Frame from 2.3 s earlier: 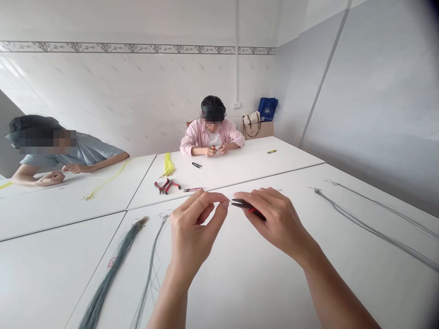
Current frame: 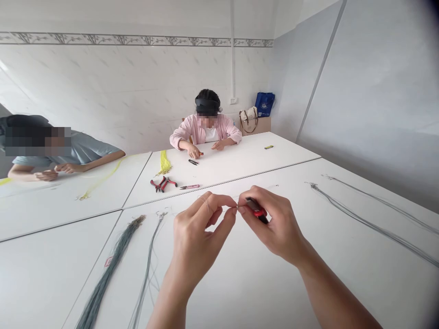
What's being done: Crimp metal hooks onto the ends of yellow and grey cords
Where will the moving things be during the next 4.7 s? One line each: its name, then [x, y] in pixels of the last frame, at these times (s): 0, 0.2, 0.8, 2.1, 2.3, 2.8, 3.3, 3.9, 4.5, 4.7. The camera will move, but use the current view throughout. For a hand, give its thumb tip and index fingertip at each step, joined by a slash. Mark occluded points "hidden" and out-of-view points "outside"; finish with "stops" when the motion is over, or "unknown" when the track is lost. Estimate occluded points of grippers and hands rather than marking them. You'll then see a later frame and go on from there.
red and black pliers: [258, 210] [257, 210] [264, 197] [243, 204] [243, 204] [241, 205] [240, 209] [260, 200] [262, 203] [249, 200]
thin grey cord with metal hook: [236, 207] [236, 208] [233, 206] [226, 203] [228, 204] [229, 204] [226, 201] [227, 200] [217, 194] [214, 194]
left hand: [227, 208]/[232, 210] [226, 208]/[233, 212] [223, 206]/[228, 211] [215, 204]/[221, 207] [216, 206]/[223, 209] [221, 205]/[225, 208] [216, 203]/[223, 204] [217, 203]/[223, 205] [208, 197]/[215, 196] [204, 196]/[209, 196]
right hand: [243, 208]/[243, 215] [241, 209]/[244, 216] [249, 205]/[250, 200] [237, 207]/[228, 198] [237, 208]/[232, 206] [237, 209]/[239, 214] [235, 211]/[238, 218] [239, 199]/[237, 200] [240, 202]/[242, 212] [239, 206]/[240, 206]

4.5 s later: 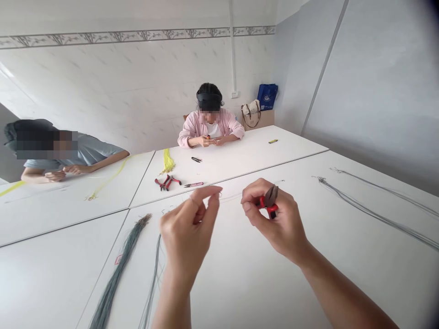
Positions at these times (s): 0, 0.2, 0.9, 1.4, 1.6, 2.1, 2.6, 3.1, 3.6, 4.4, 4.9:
red and black pliers: [270, 202] [256, 199] [244, 204] [246, 202] [248, 200] [250, 199] [261, 209] [263, 207] [267, 196] [277, 181] [279, 182]
thin grey cord with metal hook: [221, 193] [217, 194] [220, 198] [224, 197] [226, 193] [228, 194] [236, 204] [241, 203] [238, 196] [231, 197] [232, 194]
left hand: [212, 197]/[219, 195] [208, 195]/[213, 196] [216, 198]/[219, 206] [218, 199]/[224, 201] [215, 200]/[229, 196] [218, 202]/[234, 199] [227, 203]/[232, 212] [231, 203]/[234, 214] [225, 197]/[238, 193] [194, 195]/[199, 198] [189, 202]/[193, 206]
right hand: [246, 201]/[248, 212] [244, 204]/[246, 205] [241, 203]/[227, 187] [244, 202]/[230, 188] [247, 199]/[232, 186] [247, 200]/[233, 184] [253, 199]/[241, 197] [247, 200]/[246, 209] [251, 194]/[255, 205] [275, 182]/[276, 185] [281, 184]/[278, 184]

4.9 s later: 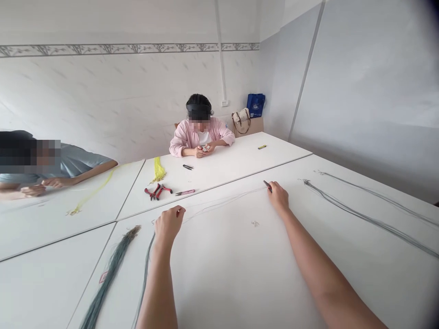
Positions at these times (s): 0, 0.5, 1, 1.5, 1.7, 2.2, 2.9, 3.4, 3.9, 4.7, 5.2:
red and black pliers: [268, 186] [271, 185] [277, 184] [271, 186] [272, 186] [278, 180] [280, 184] [272, 185] [274, 184] [273, 183] [258, 190]
thin grey cord with metal hook: [223, 201] [213, 209] stops
thin grey cord with metal hook: hidden hidden hidden hidden hidden hidden [123, 252] [124, 211] [139, 195] [189, 197] [202, 198]
left hand: [181, 211]/[184, 215] [171, 211]/[175, 209] [144, 221]/[148, 217] [151, 225]/[155, 223] [146, 228]/[151, 226] [145, 232]/[146, 225] [141, 226]/[147, 226] [114, 205]/[117, 204] [138, 193]/[137, 195] [186, 194]/[188, 198] [199, 195]/[201, 201]
right hand: [270, 189]/[268, 188] [273, 188]/[271, 187] [276, 187]/[277, 186] [271, 189]/[272, 189] [272, 189]/[272, 189] [276, 181]/[277, 183] [277, 182]/[273, 183] [269, 188]/[269, 182] [271, 186]/[272, 186] [270, 186]/[274, 188] [252, 189]/[250, 191]

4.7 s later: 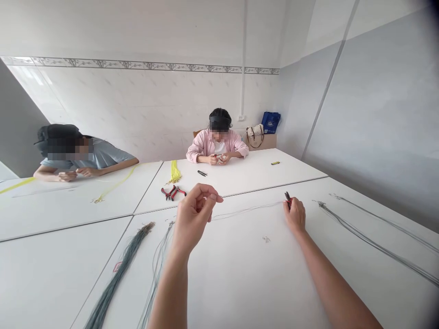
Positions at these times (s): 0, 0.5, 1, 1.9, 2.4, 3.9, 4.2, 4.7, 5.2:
red and black pliers: [288, 199] [275, 203] [258, 205] [263, 220] [258, 225] [306, 199] [306, 190] [261, 215] [267, 210]
thin grey cord with metal hook: [217, 198] [228, 201] [236, 204] [239, 209] [242, 211] [246, 198] [251, 207] [244, 209] [247, 208]
left hand: [214, 196]/[215, 199] [226, 198]/[226, 203] [232, 203]/[236, 207] [238, 201]/[236, 207] [238, 202]/[236, 208] [212, 196]/[213, 187] [225, 234]/[245, 274] [240, 205]/[251, 192] [239, 208]/[242, 213]
right hand: [285, 202]/[288, 204] [269, 202]/[266, 203] [244, 203]/[243, 213] [247, 214]/[247, 212] [246, 211]/[246, 217] [288, 191]/[287, 200] [290, 182]/[290, 190] [250, 210]/[251, 216] [251, 207]/[255, 214]

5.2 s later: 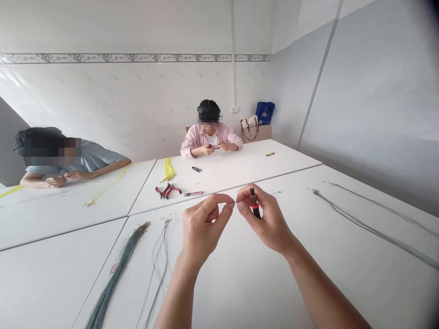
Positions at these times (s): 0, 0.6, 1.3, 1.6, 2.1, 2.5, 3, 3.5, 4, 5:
red and black pliers: [254, 203] [247, 204] [246, 204] [250, 202] [247, 197] [250, 192] [244, 206] [244, 209] stops
thin grey cord with metal hook: [235, 203] [224, 202] [225, 203] [222, 202] [220, 202] [218, 201] [222, 203] [224, 206] stops
left hand: [227, 204]/[230, 208] [215, 202]/[219, 204] [215, 204]/[220, 206] [214, 203]/[218, 206] [211, 202]/[216, 205] [209, 201]/[215, 205] [212, 203]/[218, 206] [215, 205]/[221, 209] [213, 206]/[219, 211] [216, 209]/[222, 212]
right hand: [239, 202]/[243, 208] [240, 204]/[241, 205] [241, 204]/[237, 202] [242, 203]/[233, 189] [245, 206]/[243, 207] [246, 199]/[236, 186] [237, 208]/[238, 212] [235, 211]/[247, 218] stops

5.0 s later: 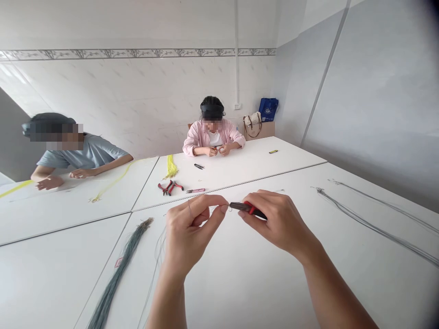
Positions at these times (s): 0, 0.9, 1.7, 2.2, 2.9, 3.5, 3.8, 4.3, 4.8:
red and black pliers: [249, 209] [250, 208] [250, 209] [257, 198] [268, 198] [265, 204] [265, 204] [263, 203] [256, 204]
thin grey cord with metal hook: [228, 207] [228, 206] [225, 203] [232, 205] [239, 206] [240, 209] [239, 208] [238, 208] [231, 203]
left hand: [219, 206]/[225, 210] [217, 206]/[223, 208] [214, 202]/[222, 206] [220, 205]/[229, 207] [228, 207]/[232, 208] [229, 211]/[234, 213] [228, 210]/[233, 212] [228, 209]/[233, 211] [220, 205]/[225, 206]
right hand: [240, 210]/[250, 217] [240, 211]/[251, 217] [240, 210]/[251, 217] [241, 207]/[238, 214] [243, 206]/[247, 215] [244, 206]/[248, 218] [243, 207]/[247, 217] [243, 207]/[246, 217] [245, 204]/[243, 203]

